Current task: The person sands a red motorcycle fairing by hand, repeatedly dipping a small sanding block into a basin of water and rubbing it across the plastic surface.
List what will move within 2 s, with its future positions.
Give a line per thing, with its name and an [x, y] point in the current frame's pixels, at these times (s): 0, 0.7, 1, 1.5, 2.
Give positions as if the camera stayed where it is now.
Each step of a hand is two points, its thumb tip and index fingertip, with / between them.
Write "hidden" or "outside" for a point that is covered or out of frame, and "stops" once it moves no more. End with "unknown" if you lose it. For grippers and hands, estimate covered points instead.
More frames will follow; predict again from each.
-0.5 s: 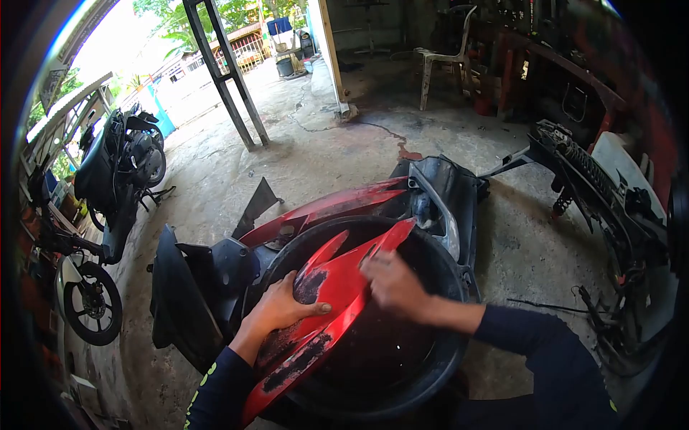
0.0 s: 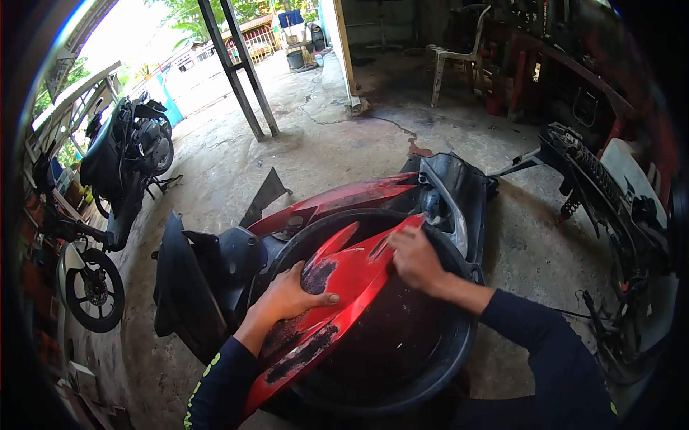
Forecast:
small sanding block: [392, 236] [375, 257] [380, 250] hidden hidden
right hand: [397, 252]/[388, 237] [389, 270]/[380, 256] [392, 265]/[380, 250] [401, 272]/[389, 229] [381, 307]/[359, 268]

